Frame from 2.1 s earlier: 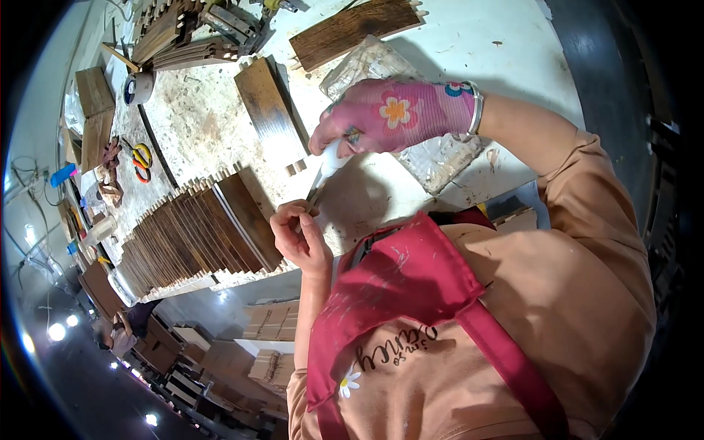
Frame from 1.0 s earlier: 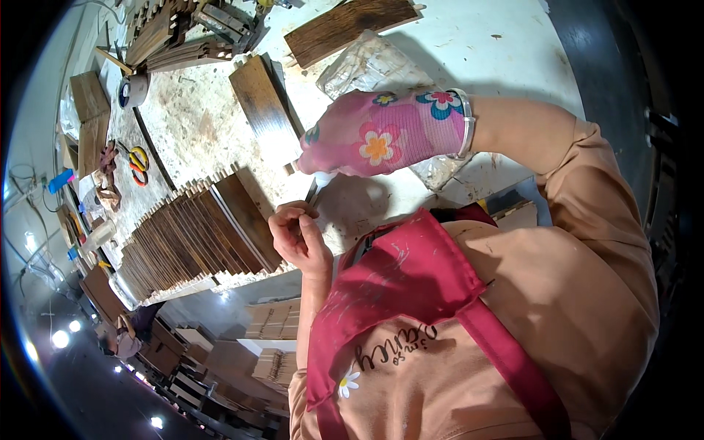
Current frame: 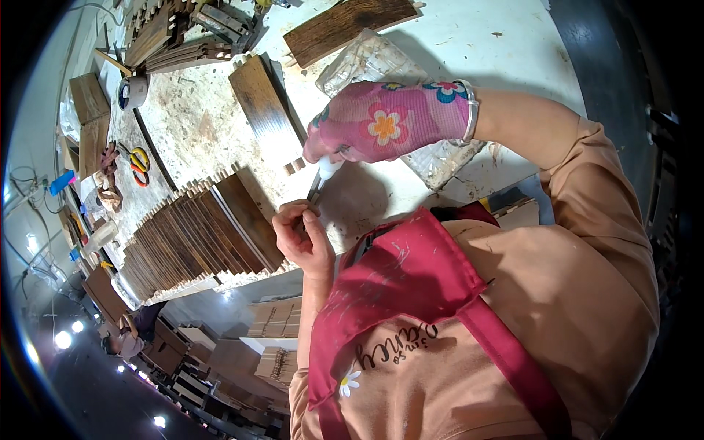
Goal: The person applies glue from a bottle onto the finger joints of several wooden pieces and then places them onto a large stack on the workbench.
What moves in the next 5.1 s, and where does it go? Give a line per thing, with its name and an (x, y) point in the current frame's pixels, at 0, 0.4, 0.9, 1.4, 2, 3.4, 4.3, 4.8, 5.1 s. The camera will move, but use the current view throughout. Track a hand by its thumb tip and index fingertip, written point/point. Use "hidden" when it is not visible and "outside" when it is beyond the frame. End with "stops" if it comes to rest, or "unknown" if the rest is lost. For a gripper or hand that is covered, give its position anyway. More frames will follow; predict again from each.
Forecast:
white plastic glue bottle: (329, 166) (326, 174) (330, 166) (330, 165) (327, 171) (331, 163) (338, 154) stops
dark finger-jointed wooden piece: (313, 191) (314, 193) (315, 189) (314, 190) (315, 187) (316, 184) (319, 178) stops
left hand: (307, 210)/(302, 210) (308, 207)/(304, 207) (307, 209)/(304, 206) (306, 209)/(303, 206) (316, 197)/(310, 201) (317, 199)/(311, 199) (311, 195)/(313, 191) stops
right hand: (340, 154)/(311, 156) (338, 160)/(305, 163) (334, 152)/(311, 157) (341, 157)/(316, 153) (348, 155)/(327, 152) (351, 147)/(339, 140) (347, 142)/(318, 142) (342, 150)/(332, 144) (352, 143)/(329, 141)

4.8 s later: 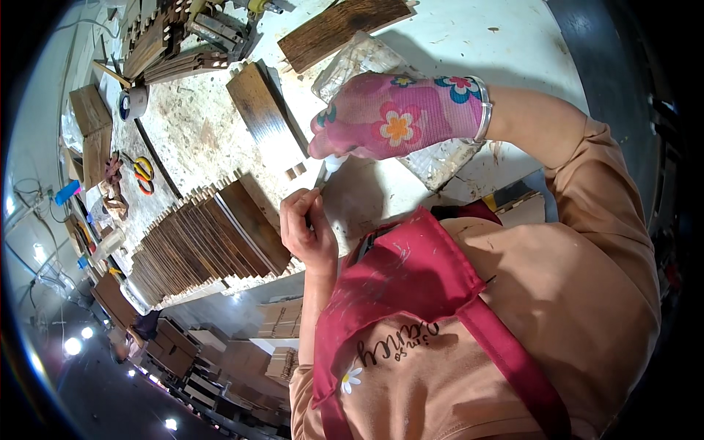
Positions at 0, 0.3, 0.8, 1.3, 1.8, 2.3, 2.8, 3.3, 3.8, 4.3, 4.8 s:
white plastic glue bottle: (334, 162) (334, 161) (343, 147) (343, 147) (342, 145) (347, 137) (345, 142) (348, 130) (348, 134) (347, 108) (349, 92)
dark finger-jointed wooden piece: (320, 184) (320, 183) (324, 178) (324, 177) (322, 176) (326, 169) (328, 168) (329, 167) (328, 168) (325, 178) (327, 168)
left hand: (312, 198)/(313, 193) (316, 196)/(315, 192) (312, 197)/(314, 187) (318, 191)/(310, 194) (320, 191)/(313, 195) (323, 183)/(318, 183) (322, 183)/(319, 184) (322, 182)/(320, 183) (323, 181)/(320, 181) (330, 183)/(319, 180) (325, 188)/(327, 172)
right hand: (341, 155)/(330, 150) (351, 147)/(328, 145) (355, 141)/(335, 138) (358, 139)/(329, 137) (353, 141)/(332, 134) (356, 131)/(336, 127) (356, 133)/(347, 130) (354, 128)/(336, 121) (353, 130)/(337, 121) (346, 112)/(331, 100) (364, 94)/(323, 88)

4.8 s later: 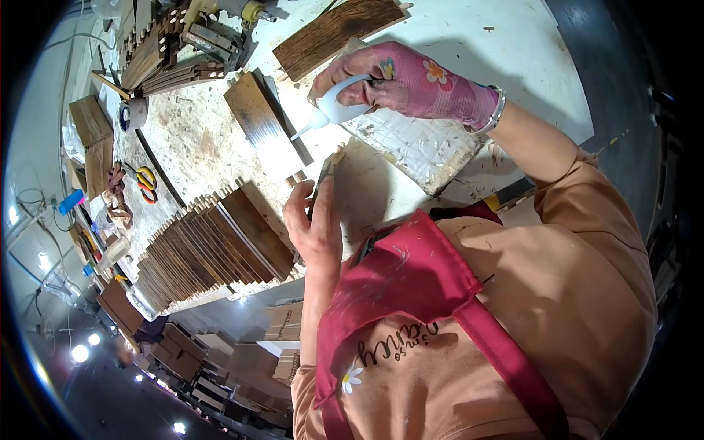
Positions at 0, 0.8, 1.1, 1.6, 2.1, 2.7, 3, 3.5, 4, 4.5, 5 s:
white plastic glue bottle: (342, 102) (342, 99) (343, 90) (345, 85) (344, 85) (344, 84) (347, 83) (346, 82) (340, 85) (338, 87) (337, 89)
dark finger-jointed wooden piece: (323, 178) (321, 183) (323, 190) (299, 231) (261, 227) (267, 224) stops
dark finger-jointed wooden piece: (264, 125) (264, 125) (264, 125) (264, 125) (264, 125) (264, 122) (291, 120) (273, 122) (300, 182) (304, 183) (306, 190)
left hand: (324, 195)/(326, 179) (331, 196)/(320, 164) (324, 217)/(289, 196) (297, 245)/(272, 227) (268, 237)/(237, 227) (284, 155)/(244, 148) (313, 127)/(251, 126) (314, 154)/(268, 133) (309, 223)/(291, 207) (296, 156)/(270, 133) (299, 166)/(276, 149)
right hand: (356, 105)/(317, 98) (346, 99)/(319, 89) (350, 89)/(323, 76) (346, 82)/(321, 70) (345, 85)/(324, 69) (341, 86)/(321, 71) (348, 84)/(329, 67) (346, 79)/(329, 64) (342, 91)/(320, 70) (338, 93)/(317, 76) (338, 94)/(318, 76)

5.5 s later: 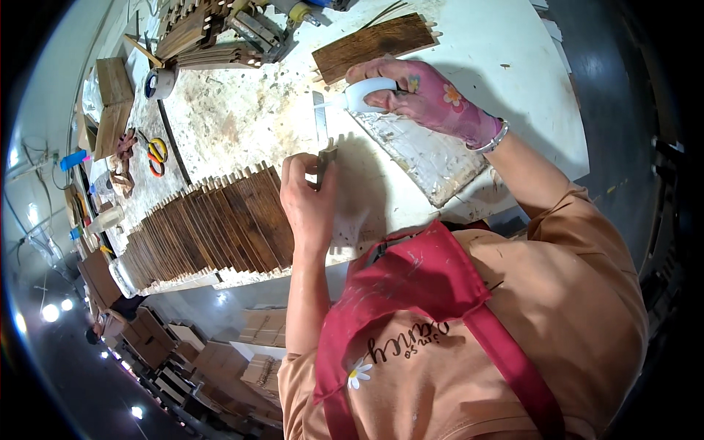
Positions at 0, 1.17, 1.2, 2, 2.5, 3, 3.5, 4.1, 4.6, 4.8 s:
white plastic glue bottle: (368, 95) (365, 99) (366, 101) (356, 149) (350, 156) (349, 156) (353, 151) (354, 151) (358, 147) (358, 146)
dark finger-jointed wooden piece: (327, 185) (343, 199) (345, 201) (337, 201) (337, 199) (336, 198) (340, 191) stops
left hand: (327, 167)/(318, 164) (348, 203)/(339, 176) (351, 201)/(341, 173) (328, 209)/(328, 210) (329, 209)/(329, 214) (333, 209)/(330, 209) (336, 202)/(333, 203) (334, 202)/(332, 202) (334, 203)/(333, 197) (333, 202)/(331, 195)
right hand: (370, 102)/(351, 83) (368, 108)/(349, 88) (368, 108)/(349, 89) (358, 154)/(343, 148) (354, 157)/(340, 152) (353, 157)/(338, 154) (358, 151)/(342, 146) (356, 153)/(342, 147) (361, 149)/(347, 142) (361, 149)/(346, 142)

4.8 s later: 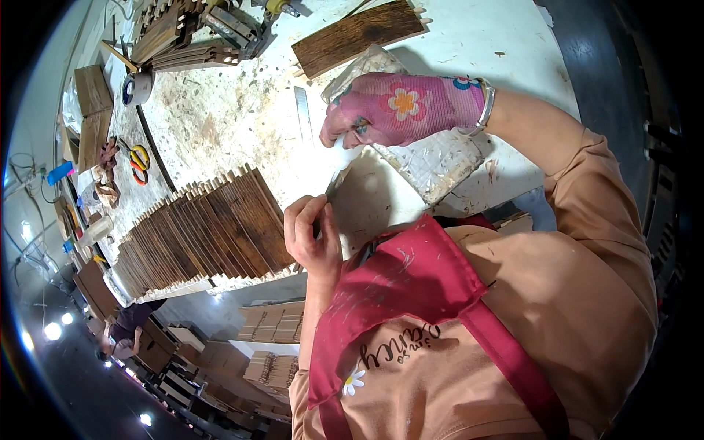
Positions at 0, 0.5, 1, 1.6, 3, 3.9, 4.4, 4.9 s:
white plastic glue bottle: (344, 145) (348, 142) (348, 142) (351, 118) (352, 119) (345, 100) stops
left hand: (322, 204)/(319, 198) (327, 205)/(323, 201) (328, 202)/(324, 196) (335, 207)/(328, 192) (329, 212)/(328, 189) (336, 204)/(316, 173) (330, 217)/(321, 202) (325, 216)/(320, 200)
right hand: (348, 149)/(331, 141) (350, 144)/(334, 137) (350, 142)/(336, 135) (359, 116)/(330, 111) (356, 118)/(330, 115) (365, 102)/(321, 83) stops

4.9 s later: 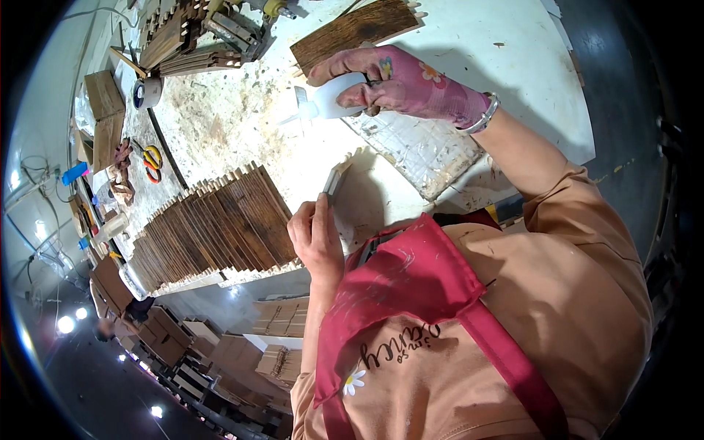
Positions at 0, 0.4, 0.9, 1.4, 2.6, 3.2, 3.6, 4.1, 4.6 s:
white plastic glue bottle: (339, 97) (339, 97) (340, 100) (338, 96) (348, 152) (341, 191) (339, 192) (331, 202) (332, 194)
dark finger-jointed wooden piece: (331, 191) (332, 188) (333, 188) (328, 201) (325, 205) (321, 212) stops
left hand: (328, 211)/(322, 195) (326, 211)/(326, 188) (324, 211)/(329, 184) (328, 218)/(295, 198) (310, 221)/(309, 218) (305, 235)/(300, 232) unknown
right hand: (356, 96)/(313, 82) (348, 104)/(313, 82) (351, 105)/(311, 83) (357, 96)/(311, 82) (352, 161)/(331, 145) (355, 191)/(330, 183) (356, 190)/(330, 182) (349, 192)/(336, 188) (344, 186)/(337, 178)

